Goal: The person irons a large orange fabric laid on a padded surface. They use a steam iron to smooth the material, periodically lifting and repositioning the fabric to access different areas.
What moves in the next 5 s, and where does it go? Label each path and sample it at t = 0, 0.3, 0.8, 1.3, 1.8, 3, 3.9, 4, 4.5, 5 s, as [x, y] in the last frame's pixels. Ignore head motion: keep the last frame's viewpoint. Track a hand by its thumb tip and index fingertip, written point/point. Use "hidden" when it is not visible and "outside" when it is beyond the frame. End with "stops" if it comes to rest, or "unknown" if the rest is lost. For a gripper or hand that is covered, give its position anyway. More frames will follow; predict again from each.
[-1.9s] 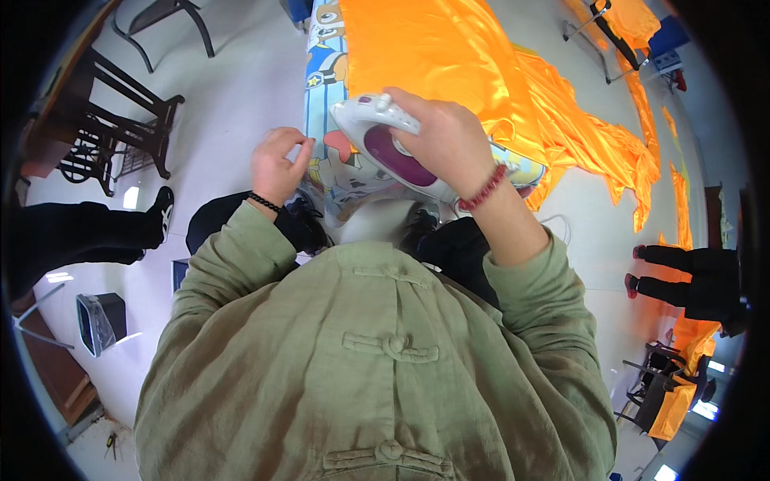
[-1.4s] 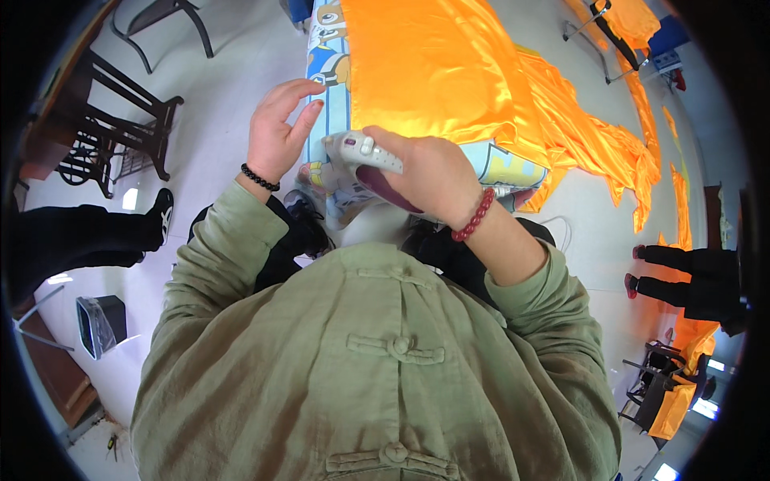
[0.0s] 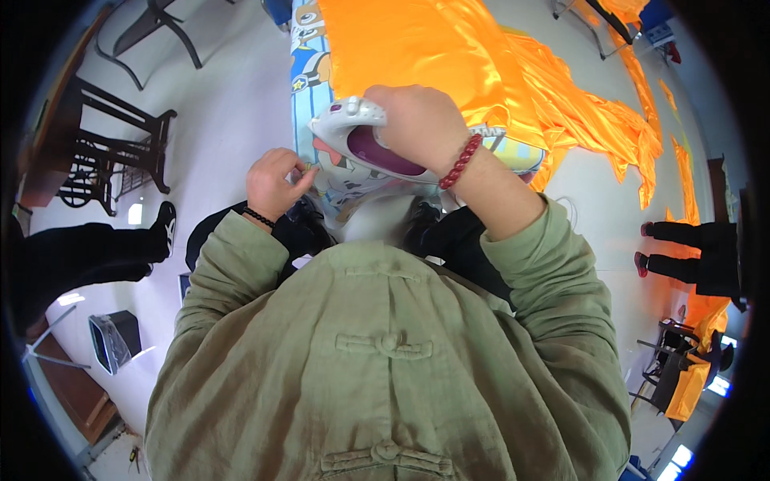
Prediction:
white and purple steam iron: [371, 141] [405, 152] [471, 180] [384, 135] [445, 151] [414, 99] [529, 123] [547, 129] [456, 101] [425, 85]
large orange satin fabric: [433, 54] [433, 54] [433, 54] [433, 54] [457, 51] [409, 30] [416, 53] [415, 51] [401, 22] [401, 13]
left hand: [310, 172]/[300, 167] [324, 180]/[318, 168] [311, 169]/[307, 168] [297, 172]/[292, 173] [338, 148]/[351, 132] [293, 144]/[293, 145] [266, 145]/[268, 144] [269, 147]/[270, 147] [282, 148]/[278, 157] [273, 157]/[274, 163]
right hand: [385, 123]/[374, 107] [428, 144]/[420, 126] [492, 167]/[491, 153] [402, 123]/[395, 107] [468, 141]/[464, 127] [434, 78]/[420, 62] [544, 110]/[545, 97] [562, 118]/[564, 109] [472, 88]/[469, 75] [436, 65]/[433, 58]

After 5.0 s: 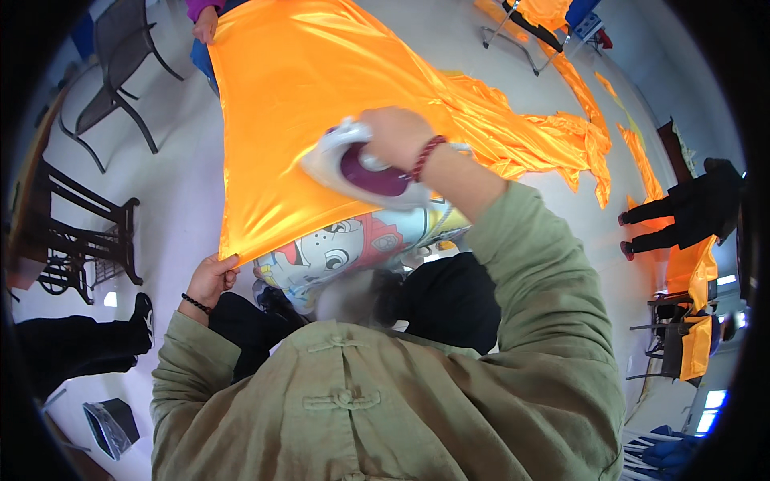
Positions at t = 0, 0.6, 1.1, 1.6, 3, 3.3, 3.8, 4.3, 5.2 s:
white and purple steam iron: [363, 168] [493, 153] [287, 178] [442, 117] [445, 92] [475, 114] [382, 165] [503, 165] [369, 118]
large orange satin fabric: [331, 96] [337, 122] [347, 86] [334, 116] [329, 122] [340, 128] [310, 125] [290, 148] [256, 135]
left hand: [235, 256]/[237, 260] [237, 244]/[244, 249] [240, 239]/[242, 242] [233, 245]/[237, 247] [237, 255]/[240, 256] [235, 250]/[237, 255] [230, 251]/[231, 260] [232, 254]/[229, 265] [229, 260]/[236, 267]
right hand: [370, 146]/[368, 138] [506, 131]/[511, 125] [277, 152]/[277, 149] [450, 89]/[454, 84] [440, 62]/[455, 60] [470, 90]/[482, 81] [378, 143]/[382, 131] [508, 146]/[513, 136] [370, 85]/[370, 80]

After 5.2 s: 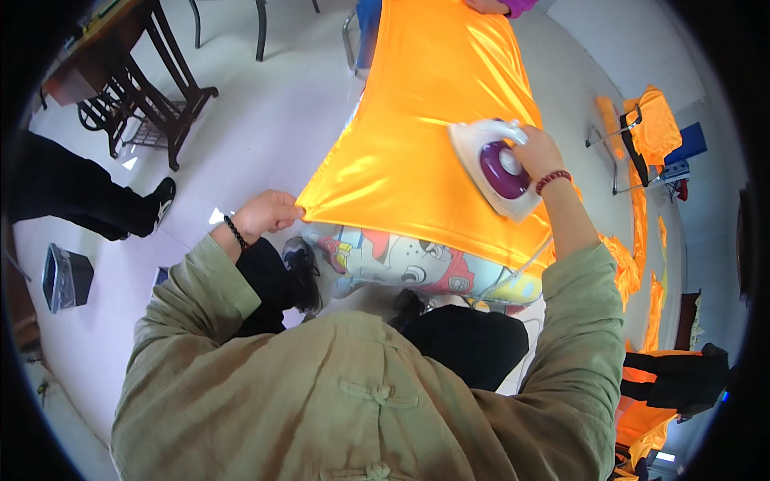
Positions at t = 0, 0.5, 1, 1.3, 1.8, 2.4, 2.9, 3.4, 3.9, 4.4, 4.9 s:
white and purple steam iron: [497, 167] [540, 225] [587, 287] [578, 287] [597, 301] [542, 267] [429, 252] [406, 166] [402, 165] [432, 312] [599, 339]
large orange satin fabric: [427, 126] [459, 119] [509, 167] [515, 156] [511, 158] [451, 139] [453, 113] [444, 81] [470, 106] [486, 196] [486, 196]
left hand: [303, 211]/[304, 222] [339, 223]/[344, 235] [428, 239]/[433, 253] [380, 228]/[383, 239] [435, 240]/[440, 258] [369, 254]/[376, 268] [369, 256]/[376, 268] [368, 265]/[373, 278] [363, 265]/[371, 276] [342, 256]/[347, 266] [346, 268]/[350, 278]
right hand: [516, 142]/[517, 136] [560, 218]/[568, 216] [609, 294]/[615, 285] [600, 290]/[608, 281] [617, 313]/[626, 302] [571, 267]/[583, 249] [438, 230]/[443, 187] [402, 130]/[409, 105] [393, 131]/[402, 112] [445, 303]/[465, 265] [619, 370]/[619, 359]

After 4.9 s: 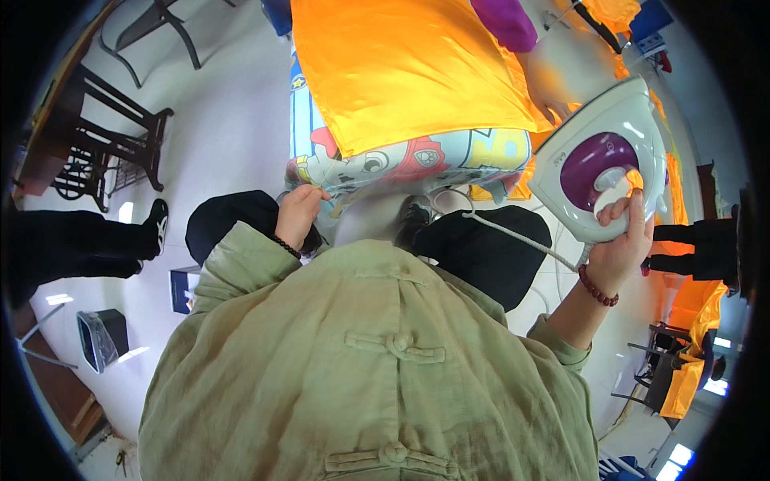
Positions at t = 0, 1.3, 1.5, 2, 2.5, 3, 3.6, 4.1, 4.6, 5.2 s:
white and purple steam iron: [598, 165] [377, 210] [403, 221] [435, 216] [437, 214] [434, 213] [433, 196] [383, 147] [532, 159] [398, 159]
large orange satin fabric: [409, 72] [409, 72] [417, 78] [414, 76] [416, 80] [409, 78] [411, 72] [430, 62] [418, 69] [414, 63]
left hand: [319, 189]/[327, 198] [298, 158]/[305, 152] [333, 158]/[336, 149] [343, 155]/[341, 155] [338, 168]/[339, 165] [338, 167]/[339, 153] [335, 161]/[344, 149] [318, 161]/[326, 154] [316, 164]/[327, 154] [322, 172]/[326, 163]
right hand: [637, 195]/[633, 184] [395, 234]/[392, 193] [422, 239]/[427, 199] [447, 225]/[462, 190] [450, 224]/[466, 190] [448, 222]/[463, 187] [441, 199]/[453, 159] [387, 143]/[389, 115] [542, 134]/[553, 122] [402, 141]/[401, 107]

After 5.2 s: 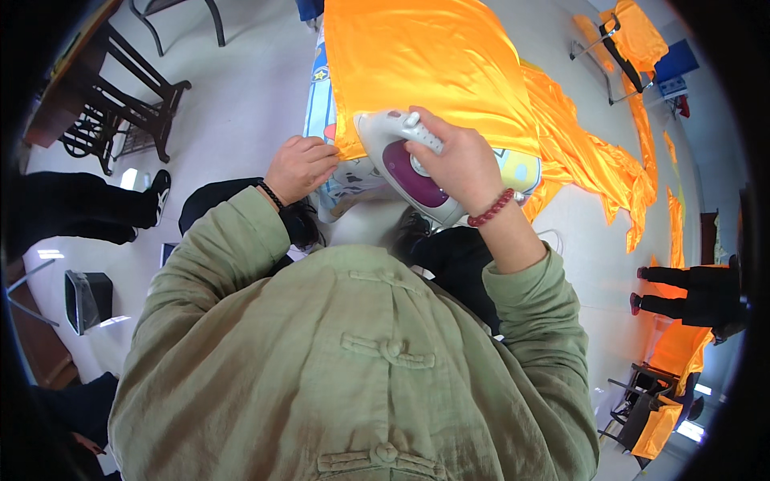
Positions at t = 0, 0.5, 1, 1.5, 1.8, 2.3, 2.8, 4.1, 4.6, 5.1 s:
white and purple steam iron: [409, 166] [527, 191] [407, 98] [374, 136] [351, 214] [494, 203] [617, 283] [494, 286] [489, 294] [484, 287]
large orange satin fabric: [439, 72] [419, 70] [409, 20] [409, 20] [409, 20] [450, 69] [472, 80] [475, 96] [463, 84] [427, 79]
left hand: [331, 167]/[336, 160] [343, 181]/[348, 171] [340, 187]/[345, 180] [291, 152]/[291, 151] [290, 135]/[292, 136] [349, 166]/[369, 136] [324, 134]/[342, 129] [308, 127]/[308, 121] [323, 123]/[306, 95] [294, 91]/[289, 90]
right hand: [416, 149]/[420, 114] [535, 173]/[549, 153] [403, 60]/[412, 47] [356, 106]/[359, 85] [363, 234]/[359, 196] [532, 222]/[532, 212] [628, 302]/[626, 302] [480, 293]/[481, 294] [471, 301]/[476, 302] [467, 290]/[472, 295]

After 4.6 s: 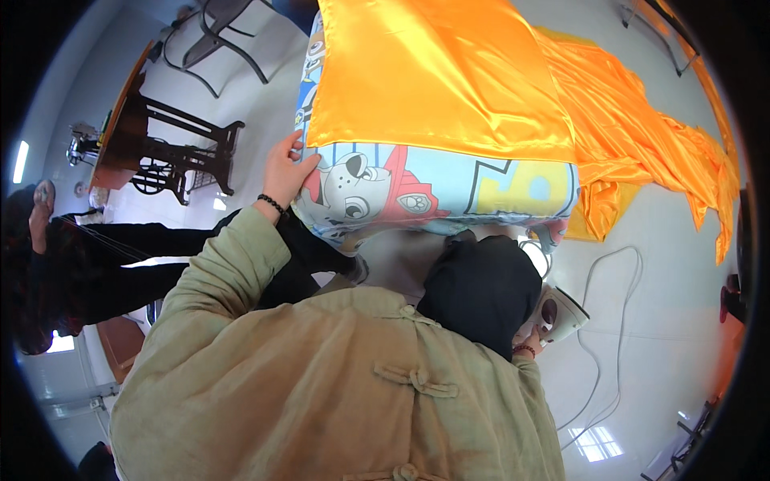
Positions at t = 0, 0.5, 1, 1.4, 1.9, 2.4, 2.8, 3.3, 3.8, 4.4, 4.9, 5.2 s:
large orange satin fabric: [451, 78] [433, 80] [429, 87] [436, 91] [442, 71] [408, 43] [398, 38] [403, 42] [368, 36] [431, 79] stops
left hand: [317, 159]/[299, 134] [290, 131]/[290, 131] [281, 133]/[281, 131] [268, 125]/[275, 123] [310, 136]/[312, 134] [325, 107]/[331, 106] [318, 101]/[322, 101] [314, 89]/[319, 89] [290, 107]/[290, 100] [230, 173]/[208, 173] [221, 170]/[203, 174] [221, 167]/[206, 171]
right hand: [535, 324]/[542, 325] [530, 312]/[536, 317] [530, 308]/[534, 315] [532, 308]/[538, 314] [524, 319]/[524, 317] [345, 130]/[335, 88] [350, 95]/[345, 87] [356, 96]/[352, 92] [344, 120]/[342, 112] [289, 160]/[274, 162] [294, 149]/[279, 160] [300, 150]/[287, 167]

